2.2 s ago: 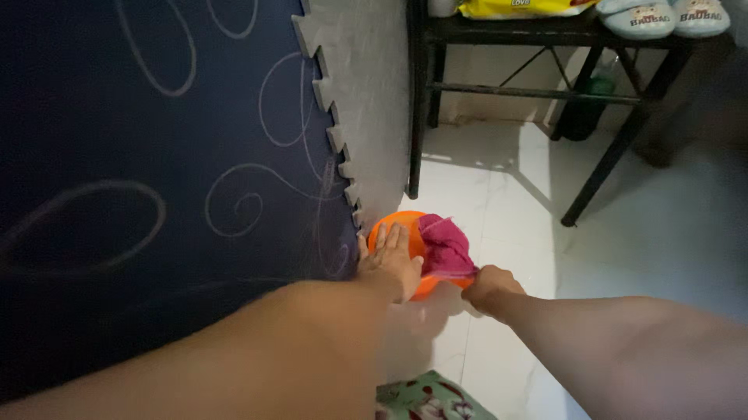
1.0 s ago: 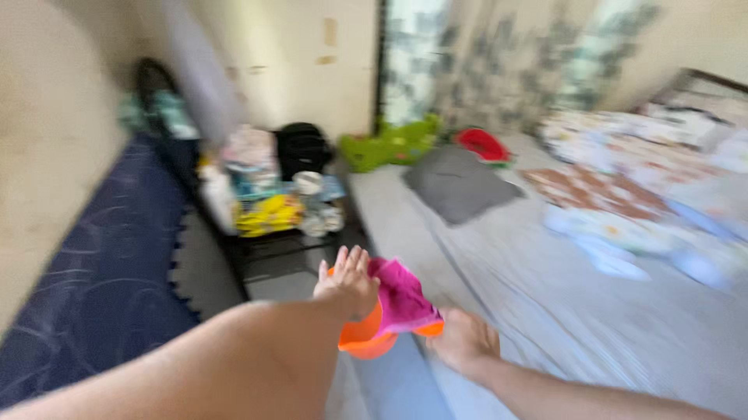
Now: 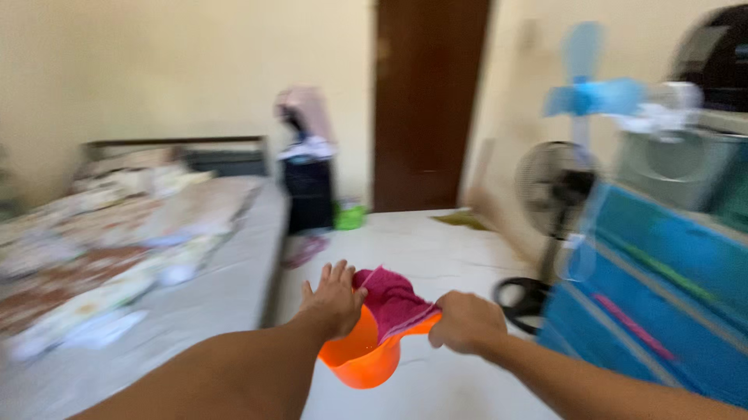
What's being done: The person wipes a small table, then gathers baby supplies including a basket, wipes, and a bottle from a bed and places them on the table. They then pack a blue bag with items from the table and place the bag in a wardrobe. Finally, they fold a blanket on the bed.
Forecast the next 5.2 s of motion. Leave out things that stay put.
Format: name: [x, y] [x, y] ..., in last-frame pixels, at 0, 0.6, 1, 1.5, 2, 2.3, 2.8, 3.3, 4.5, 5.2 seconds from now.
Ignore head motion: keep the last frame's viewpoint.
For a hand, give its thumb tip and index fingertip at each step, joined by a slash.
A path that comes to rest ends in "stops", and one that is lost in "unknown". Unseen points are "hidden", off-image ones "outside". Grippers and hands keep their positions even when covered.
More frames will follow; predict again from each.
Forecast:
orange water dipper with pink cloth: [368, 333] [675, 214] outside outside outside outside outside outside hidden hidden
left hand: [362, 289]/[347, 268] [622, 198]/[602, 204] [709, 107]/[698, 111] outside outside outside [739, 136]/[725, 145] [572, 182]/[562, 186] [292, 214]/[289, 219] [249, 193]/[242, 198]
right hand: [439, 346]/[437, 324] outside outside outside outside outside outside [587, 206]/[585, 172] [313, 205]/[309, 184] [265, 178]/[260, 162]

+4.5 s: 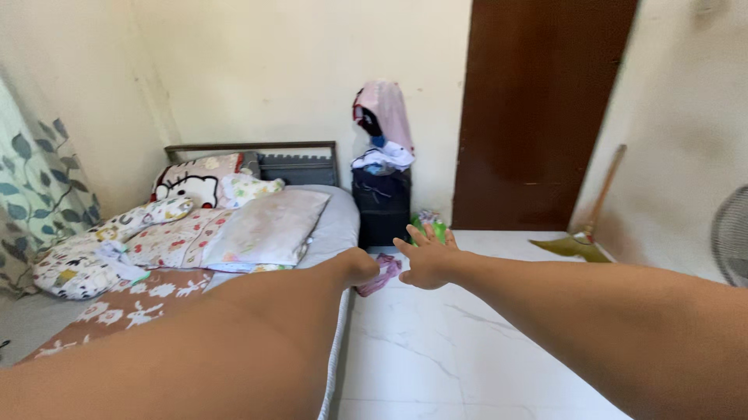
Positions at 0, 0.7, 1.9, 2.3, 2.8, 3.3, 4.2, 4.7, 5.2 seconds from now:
flat white pillow with faded print: [269, 228] [269, 228] [269, 228] [273, 232] [290, 174] [340, 189] [240, 258] stops
left hand: [370, 269]/[366, 271] [319, 221]/[312, 225] [241, 234]/[218, 236] [258, 206]/[250, 212] [295, 136]/[297, 134] [338, 137]/[341, 132] [212, 191]/[210, 186] [283, 224]/[281, 224] [307, 242]/[303, 242]
right hand: [402, 279]/[397, 240] [338, 207]/[334, 185] [272, 227]/[276, 217] [270, 211]/[275, 201] [334, 151]/[331, 149] [382, 167]/[367, 160] [258, 195]/[253, 199] [316, 230]/[320, 234] [325, 239]/[322, 243]

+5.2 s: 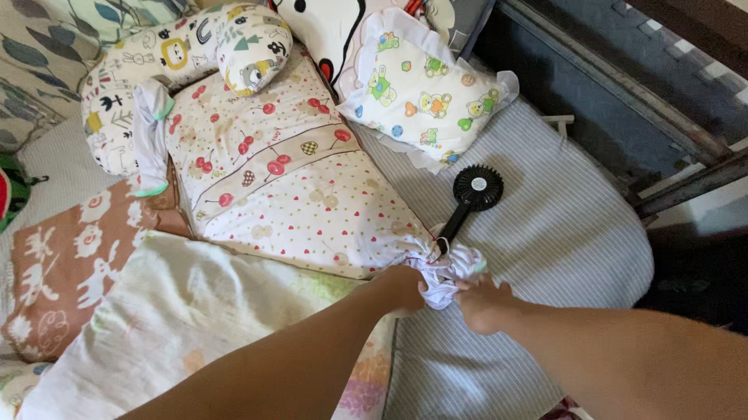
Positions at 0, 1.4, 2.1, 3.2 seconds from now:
small white baby garment: [443, 272] outside hidden outside
left hand: [424, 305]/[423, 283] outside outside outside
right hand: [470, 318]/[462, 308] outside outside outside

